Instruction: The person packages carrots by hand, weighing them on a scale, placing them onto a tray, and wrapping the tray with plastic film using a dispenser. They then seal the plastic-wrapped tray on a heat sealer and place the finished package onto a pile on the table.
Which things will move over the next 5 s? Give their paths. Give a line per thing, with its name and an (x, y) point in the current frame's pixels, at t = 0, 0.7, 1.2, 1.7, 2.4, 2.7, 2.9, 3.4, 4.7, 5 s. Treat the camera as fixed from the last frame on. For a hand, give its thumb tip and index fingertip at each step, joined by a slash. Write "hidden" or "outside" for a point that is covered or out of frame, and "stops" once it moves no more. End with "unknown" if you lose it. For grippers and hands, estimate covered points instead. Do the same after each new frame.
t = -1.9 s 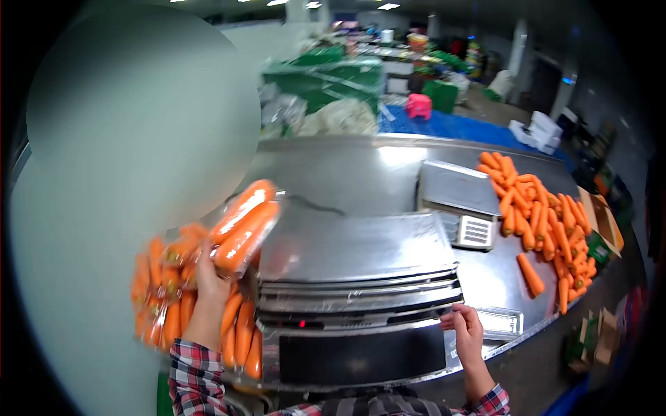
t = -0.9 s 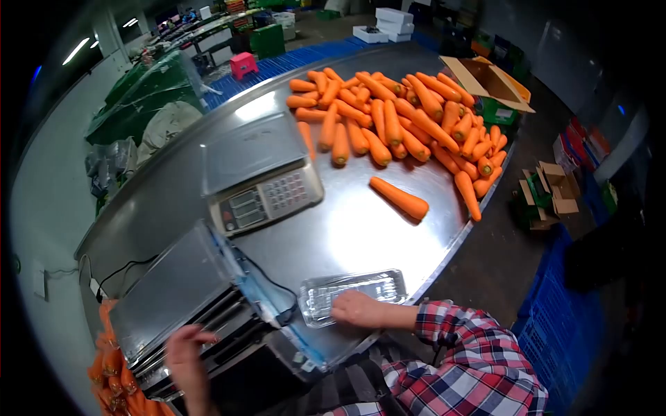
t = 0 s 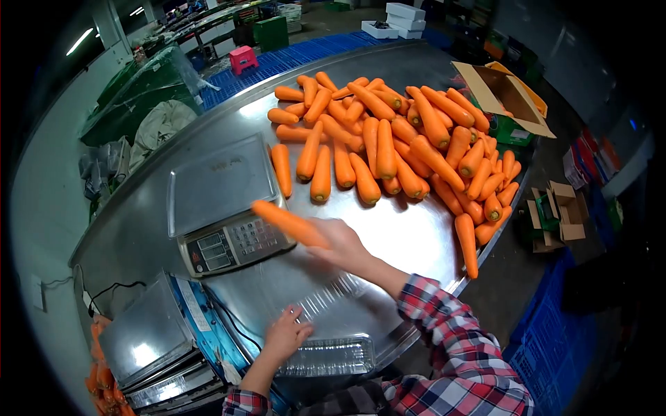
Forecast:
clear plastic tray: (327, 300) (314, 303) (314, 303) (314, 303) (301, 304) (294, 274) (310, 280) (311, 308) (318, 318) (314, 320)
carrot: (291, 225) (224, 187) (226, 158) (228, 178) (230, 194) (289, 266) (307, 277) (314, 313) (312, 325) (307, 326)
carrot: (466, 243) (466, 243) (466, 243) (466, 243) (466, 243) (466, 243) (466, 243) (466, 243) (323, 306) (319, 309)
left hand: (308, 332)/(309, 324) (294, 333)/(291, 326) (313, 339)/(308, 327) (311, 335)/(305, 327) (295, 330)/(284, 314) (288, 298)/(271, 285) (306, 302)/(294, 295) (297, 333)/(288, 306) (293, 340)/(274, 317) (287, 344)/(268, 318)
right hand: (312, 249)/(312, 220) (293, 206)/(292, 187) (255, 160)/(254, 138) (244, 152)/(248, 131) (235, 204)/(248, 201) (291, 299)/(288, 289) (350, 255)/(349, 240) (358, 278)/(358, 276) (359, 310)/(354, 292) (354, 307)/(349, 286)

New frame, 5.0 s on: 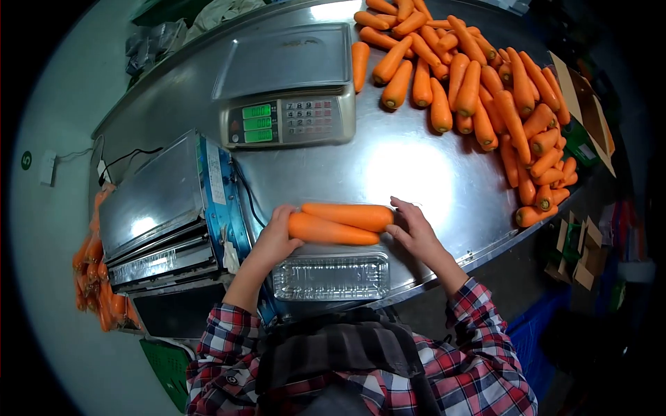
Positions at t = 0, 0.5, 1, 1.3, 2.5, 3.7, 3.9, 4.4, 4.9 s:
clear plastic tray: (339, 228) (358, 218) (228, 210) (135, 222) (150, 210) (172, 325) (181, 330) (149, 352) (123, 311)
carrot: (331, 231) (350, 221) (215, 218) (134, 228) (147, 222) (179, 336) (188, 343) (148, 362) (124, 321)
carrot: (351, 216) (371, 206) (221, 197) (126, 214) (132, 213) (171, 321) (186, 324) (144, 351) (115, 303)
left hand: (303, 244)/(294, 209) (325, 230)/(317, 200) (172, 246)/(160, 206) (114, 245)/(109, 225) (113, 217)/(118, 212) (159, 339)/(167, 340) (156, 348)/(160, 347) (112, 345)/(123, 342) (93, 302)/(104, 300)
right hand: (390, 228)/(394, 202) (409, 230)/(409, 220) (302, 209)/(305, 203) (154, 211)/(159, 201) (150, 187)/(151, 188) (178, 307)/(182, 299) (146, 283)/(147, 284) (148, 313)/(141, 322) (128, 307)/(131, 294)

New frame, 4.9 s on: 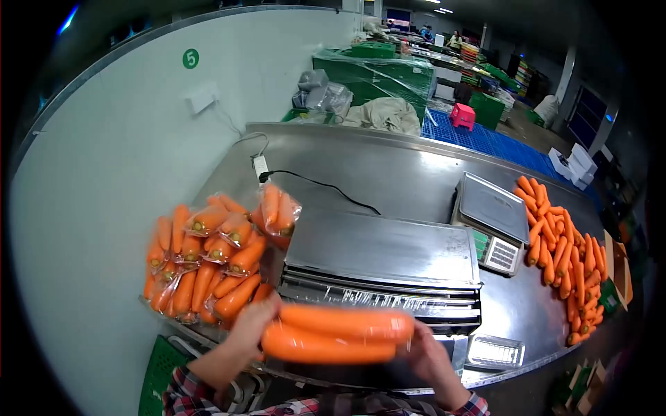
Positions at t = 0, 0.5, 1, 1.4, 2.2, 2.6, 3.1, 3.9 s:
clear plastic tray: (336, 335) (249, 209) hidden hidden hidden hidden hidden hidden
carrot: (327, 346) (250, 210) hidden hidden hidden hidden hidden hidden
carrot: (348, 322) (256, 202) hidden hidden hidden hidden hidden hidden
clear plastic tray: (495, 353) (495, 353) (494, 351) (534, 314) stops
carrot: hidden hidden (589, 257) (589, 257) (578, 245) (521, 224) stops
left hand: (269, 297)/(288, 307) (249, 188)/(257, 188) (360, 249)/(391, 241) (537, 322)/(543, 316) (509, 334)/(508, 326) (509, 333)/(507, 325) (529, 327)/(528, 320) (528, 333)/(526, 329)
right hand: (424, 331)/(404, 321) (493, 364)/(488, 361) (500, 368)/(503, 366) (543, 334)/(546, 330) (578, 260)/(581, 254) (522, 242)/(529, 226) (543, 240)/(549, 228) (540, 225)/(542, 216)

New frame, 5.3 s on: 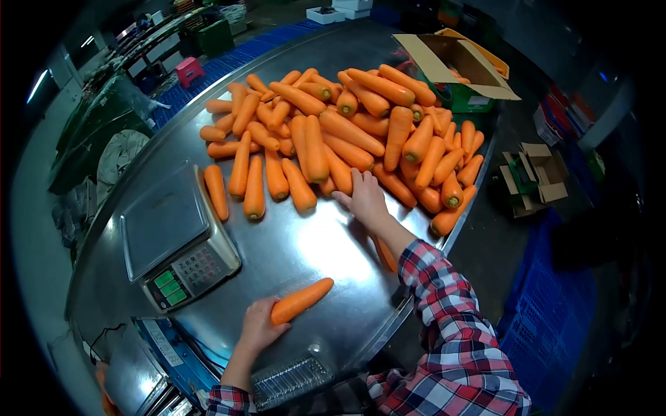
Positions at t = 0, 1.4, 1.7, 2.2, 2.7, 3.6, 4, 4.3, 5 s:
clear plastic tray: (304, 308) hidden hidden hidden (309, 329) stops
carrot: hidden (324, 319) (316, 324) (363, 349) (465, 294) (440, 311) (409, 328) (404, 336) (375, 371)
left hand: (286, 327)/(277, 297) (282, 324)/(282, 311) (272, 322)/(271, 314) (332, 371)/(332, 361) (388, 404)/(388, 396) (419, 390)/(421, 361) (351, 328)/(349, 313) (306, 321)/(316, 324) (330, 394)/(335, 369)
right hand: (342, 192)/(357, 173) (347, 320)/(337, 306) (346, 323)/(341, 311) (402, 334)/(385, 331) (493, 330)/(487, 305) (478, 336)/(467, 316) (447, 349)/(442, 326) (443, 352)/(436, 327) (418, 379)/(414, 353)

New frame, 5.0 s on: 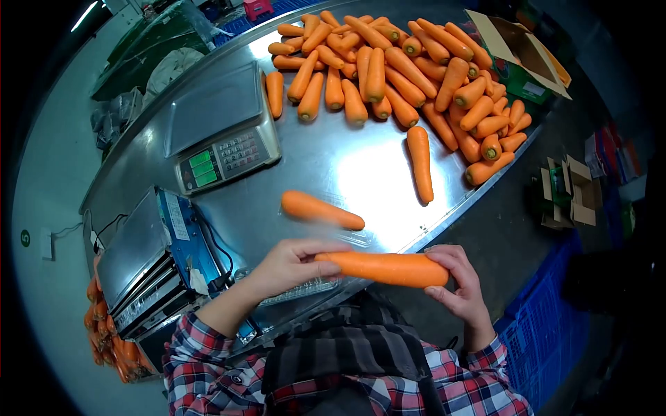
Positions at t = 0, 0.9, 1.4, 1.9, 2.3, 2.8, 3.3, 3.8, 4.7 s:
clear plastic tray: (325, 218) (325, 218) (325, 218) (325, 218) (331, 221) (325, 221) (298, 216) (123, 267) (106, 293)
carrot: (321, 210) (321, 210) (321, 210) (321, 210) (326, 217) (318, 225) (293, 218) (126, 268) (107, 297)
carrot: (385, 268) (389, 252) (376, 270) (414, 243) (370, 208) (339, 212) (313, 200) (114, 260) (104, 282)
left hand: (335, 269)/(348, 245) (327, 255)/(330, 229) (327, 233)/(330, 237) (290, 311)/(280, 310) (300, 218)/(299, 196) (292, 214)/(283, 195) (251, 198)/(251, 191) (100, 277)/(107, 274) (98, 317)/(101, 326)
right hand: (426, 291)/(430, 257) (437, 268)/(418, 260) (423, 275)/(409, 266) (449, 258)/(442, 250) (393, 227)/(398, 211) (388, 211)/(391, 211) (371, 205)/(367, 205) (140, 247)/(139, 236) (124, 287)/(127, 295)

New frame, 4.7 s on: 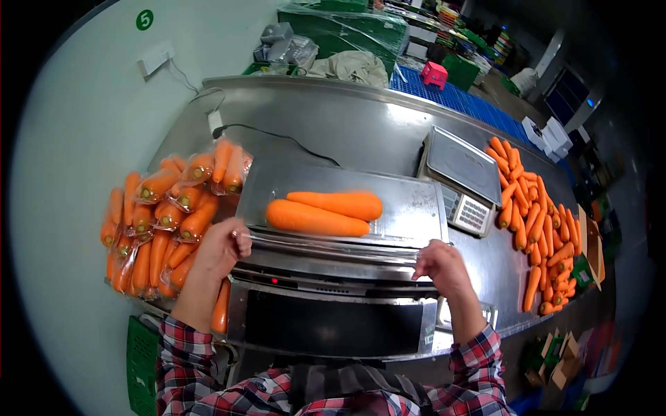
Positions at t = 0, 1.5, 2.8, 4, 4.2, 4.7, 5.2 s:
clear plastic tray: (324, 216) (327, 315) (314, 358) (347, 397) (341, 400) (344, 380) (197, 189)
carrot: (315, 219) (316, 325) (309, 367) (324, 407) (317, 408) (331, 391) (187, 184)
carrot: (338, 204) (340, 307) (319, 348) (363, 397) (354, 401) (358, 376) (207, 192)
left hand: (238, 219)/(233, 234) (263, 291)/(261, 299) (251, 356)/(253, 367) (356, 379)/(377, 374) (353, 385)/(373, 377) (312, 359)/(326, 358) (145, 208)/(164, 201)
right hand: (428, 249)/(426, 258) (401, 303)/(399, 319) (378, 327)/(383, 325) (341, 376)/(314, 342) (335, 404)/(308, 379) (407, 351)/(386, 354) (409, 338)/(396, 338)

